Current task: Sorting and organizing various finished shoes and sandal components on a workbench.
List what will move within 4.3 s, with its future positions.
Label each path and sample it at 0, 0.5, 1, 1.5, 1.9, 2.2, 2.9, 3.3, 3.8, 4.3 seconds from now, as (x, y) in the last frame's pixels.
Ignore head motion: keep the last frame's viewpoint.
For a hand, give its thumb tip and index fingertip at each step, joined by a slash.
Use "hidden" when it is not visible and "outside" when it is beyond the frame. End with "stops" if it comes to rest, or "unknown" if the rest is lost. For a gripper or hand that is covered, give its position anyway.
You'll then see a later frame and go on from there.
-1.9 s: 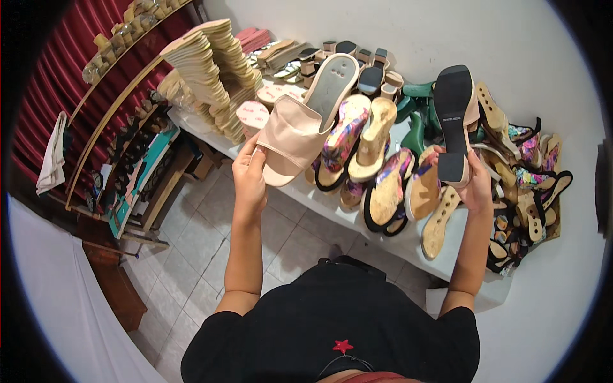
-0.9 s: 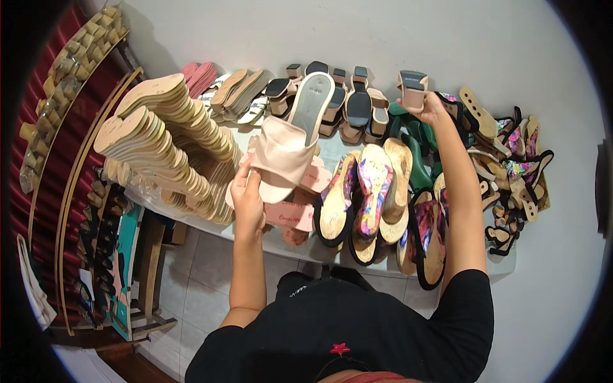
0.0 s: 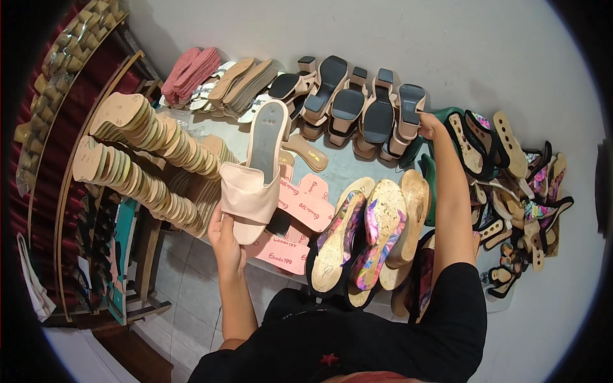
beige block-heel slide sandal: (410, 111) (412, 105) (410, 108) (409, 112) (413, 107) (410, 85) (406, 127) (411, 112) (407, 116) (409, 120)
beige block-heel slide sandal: (257, 174) (263, 177) (268, 176) (269, 179) (274, 182) (288, 175) (281, 178) (279, 176) (272, 183) (271, 184)
left hand: (231, 210)/(231, 194) (235, 211)/(234, 197) (239, 210)/(239, 196) (241, 212)/(239, 199) (246, 214)/(246, 201) (256, 206)/(258, 192) (254, 207)/(256, 195) (251, 208)/(252, 196) (246, 216)/(246, 202) (245, 217)/(244, 203)
right hand: (415, 115)/(409, 114) (420, 112)/(414, 108) (415, 113)/(410, 113) (398, 94)/(421, 103) (406, 99)/(415, 103) (422, 104)/(413, 76) (414, 123)/(415, 114) (402, 117)/(419, 109) (399, 116)/(407, 104) (395, 118)/(409, 107)

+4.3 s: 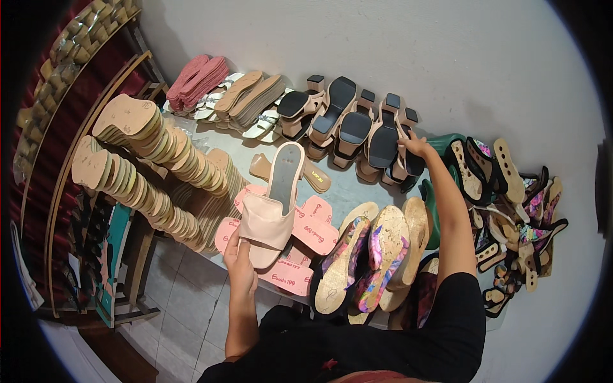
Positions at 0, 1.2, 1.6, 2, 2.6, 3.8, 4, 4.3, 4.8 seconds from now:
beige block-heel slide sandal: (274, 205) (281, 198) (313, 193) (318, 190) (319, 88) (317, 91) (316, 94) stops
left hand: (247, 237)/(246, 223) (258, 231)/(250, 214) (256, 218)/(262, 196) (253, 189)/(264, 172) (248, 221)/(252, 213) (215, 248)/(218, 243) (217, 249)/(220, 244) (247, 254)/(246, 248) (365, 321)/(359, 322)
right hand: (396, 142)/(409, 131) (353, 133)/(367, 124) (372, 149)/(354, 153) (380, 210)/(360, 173) (315, 107)/(335, 95) (294, 118)/(311, 92) (297, 120)/(314, 92) (330, 154)/(338, 123) (464, 290)/(481, 261)

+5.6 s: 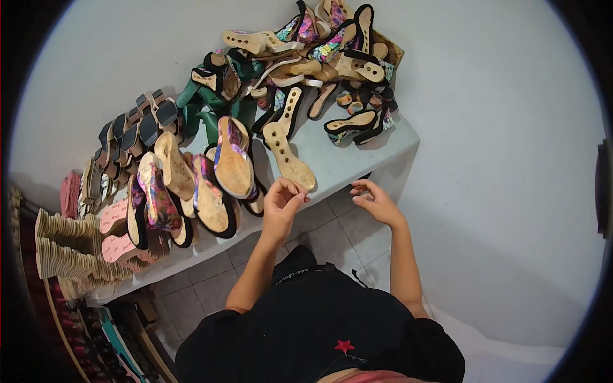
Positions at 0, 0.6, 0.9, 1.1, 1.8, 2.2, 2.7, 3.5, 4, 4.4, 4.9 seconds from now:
thin black and tan sole: (322, 101) (322, 101) (322, 101) (320, 103) (314, 105) (284, 30) (272, 31) stops
plain wooden sole with holes: (289, 156) (289, 156) (289, 156) (289, 156) (289, 156) (285, 156) (278, 159) (278, 166) (278, 163) (275, 155) (275, 155)
pair of black-edged floral wedge soles: (282, 110) (282, 110) (282, 110) (282, 110) (282, 110) (282, 110) (280, 116) (274, 106) (284, 75) (313, 38) outside
left hand: (304, 194)/(296, 192) (302, 136)/(303, 140) (299, 138)/(302, 141) (305, 145)/(307, 148) (322, 126)/(312, 121) (305, 165)/(276, 171) (304, 182)/(271, 172) (301, 190)/(270, 178) (300, 186)/(270, 173) (296, 154)/(272, 145) (292, 146)/(281, 140)
right hand: (354, 199)/(354, 184) (343, 122)/(343, 115) (315, 108)/(326, 109) (312, 107)/(321, 106) (321, 124)/(313, 110) (287, 48)/(292, 34) (292, 128)/(273, 113) (287, 124)/(263, 97) (290, 99)/(291, 64) (328, 46)/(315, 41) (273, 2)/outside

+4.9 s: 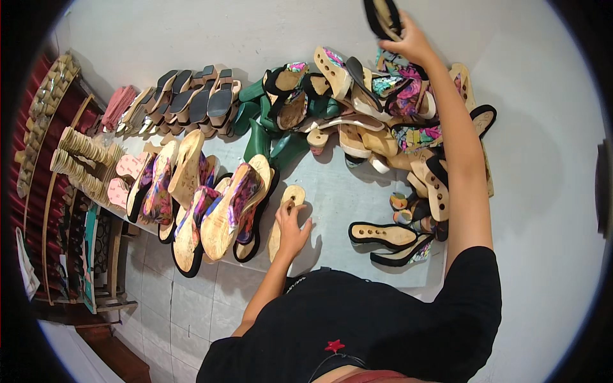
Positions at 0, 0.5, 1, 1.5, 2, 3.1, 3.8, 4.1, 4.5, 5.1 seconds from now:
thin black and tan sole: (361, 81) hidden hidden hidden hidden (352, 94) (380, 81) (380, 95) stops
pair of black-edged floral wedge soles: (388, 29) (362, 56) (365, 60) (365, 60) (359, 54) (374, 60) stops
pale wooden wedge sole with floral sides: (332, 71) (332, 71) (332, 71) (332, 71) (293, 56) (301, 59) (323, 56) (325, 57) (328, 56) (327, 51)
black-edged floral wedge sole: hidden hidden (325, 80) (325, 80) (325, 80) (315, 74) (307, 66) (305, 66) (305, 64) (305, 57)
left hand: (309, 221)/(304, 208) (310, 219)/(306, 208) (322, 200)/(319, 189) (348, 99)/(335, 76) (297, 61)/(288, 49) (303, 99)/(311, 54) (298, 74)/(298, 61) (306, 82)/(302, 62) (300, 79)/(299, 72) (297, 69)/(296, 55)
right hand: (381, 44)/(397, 11) (371, 71)/(379, 60) (423, 96)/(425, 93) (357, 99)/(363, 76) (382, 80)/(379, 71) (325, 99)/(325, 86) (352, 86)/(351, 86) (343, 90)/(339, 84) (335, 86)/(332, 80) (337, 82)/(336, 72)

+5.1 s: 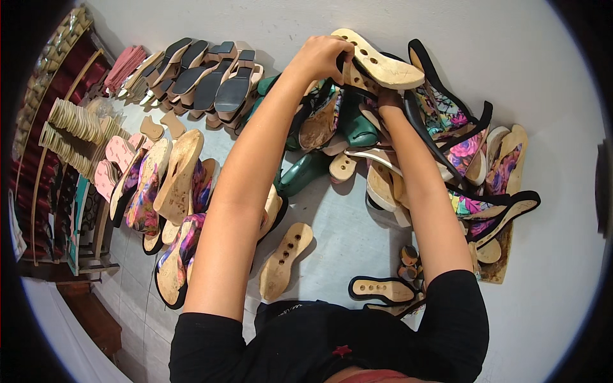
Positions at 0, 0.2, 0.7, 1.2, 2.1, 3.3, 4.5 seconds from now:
pale wooden wedge sole with floral sides: (377, 60) (377, 61) (373, 59) (376, 57) (422, 181) stops
black-edged floral wedge sole: (358, 77) (358, 78) (351, 75) (347, 68) (362, 67) (395, 119) (386, 123)
pink floral wooden wedge sole: hidden hidden hidden (384, 93) (444, 94) (480, 228) (315, 289)
left hand: (338, 79)/(341, 60) (336, 79)/(342, 60) (326, 75)/(330, 55) (316, 69)/(319, 46) (309, 63)/(317, 37) (367, 123)/(347, 94) (302, 307)/(296, 281)
right hand: (377, 98)/(380, 85) (378, 100)/(380, 90) (379, 105)/(380, 101) (384, 94)/(386, 91) (453, 109)/(459, 84) (494, 244)/(500, 231) (327, 270)/(344, 247)

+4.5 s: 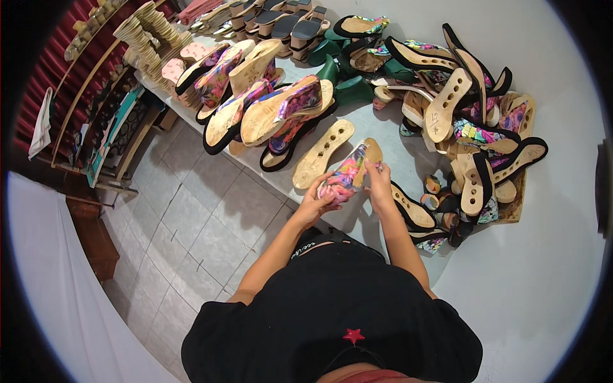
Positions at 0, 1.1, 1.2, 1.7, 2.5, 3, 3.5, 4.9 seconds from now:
plain wooden sole with holes: (323, 153) (316, 174) (317, 174) (321, 177) (318, 168) stops
pink floral wooden wedge sole: (349, 172) (332, 135) (335, 135) (340, 140) (334, 138) stops
black-edged sole with floral heel: (410, 207) (410, 207) (410, 207) (410, 207) (410, 207) (410, 207) (406, 204) (416, 15)
black-edged sole with floral heel: (429, 239) (429, 239) (429, 239) (429, 239) (429, 239) (429, 239) (414, 236) (440, 54)
left hand: (332, 191)/(331, 172) (318, 196)/(306, 155) (319, 195)/(307, 154) (320, 198)/(313, 159) (312, 193)/(306, 152) (322, 198)/(326, 183) (381, 204)/(394, 186) (400, 21)/(395, 9)
right hand: (361, 163)/(377, 157) (325, 133)/(362, 134) (325, 134)/(362, 135) (331, 141)/(361, 148) (323, 136)/(354, 145) (401, 208)/(423, 213) (405, 237)/(408, 241) (435, 58)/(446, 59)

